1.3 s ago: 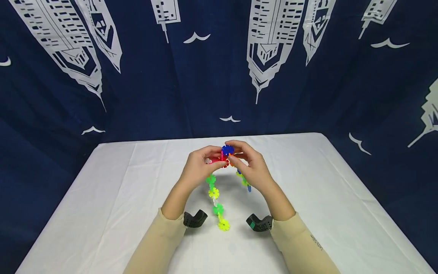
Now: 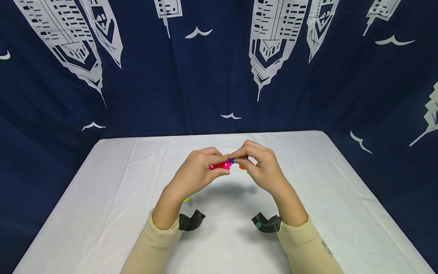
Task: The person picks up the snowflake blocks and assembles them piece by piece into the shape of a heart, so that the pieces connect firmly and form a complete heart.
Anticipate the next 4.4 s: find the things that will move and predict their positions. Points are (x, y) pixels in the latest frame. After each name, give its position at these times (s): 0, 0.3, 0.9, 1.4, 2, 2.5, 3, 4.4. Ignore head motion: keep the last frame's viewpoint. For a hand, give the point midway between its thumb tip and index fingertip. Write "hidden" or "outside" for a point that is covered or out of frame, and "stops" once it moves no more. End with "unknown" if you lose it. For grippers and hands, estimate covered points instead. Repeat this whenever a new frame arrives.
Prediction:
colorful snowflake block chain: (225, 165) (224, 166) (224, 165) (225, 164) (214, 153) (208, 162) (208, 165) (218, 176)
left hand: (235, 166) (235, 168) (236, 167) (227, 161) (209, 157) (202, 161) (193, 178) (223, 198)
right hand: (237, 160) (235, 160) (236, 159) (243, 151) (249, 152) (254, 171) (250, 178) (233, 197)

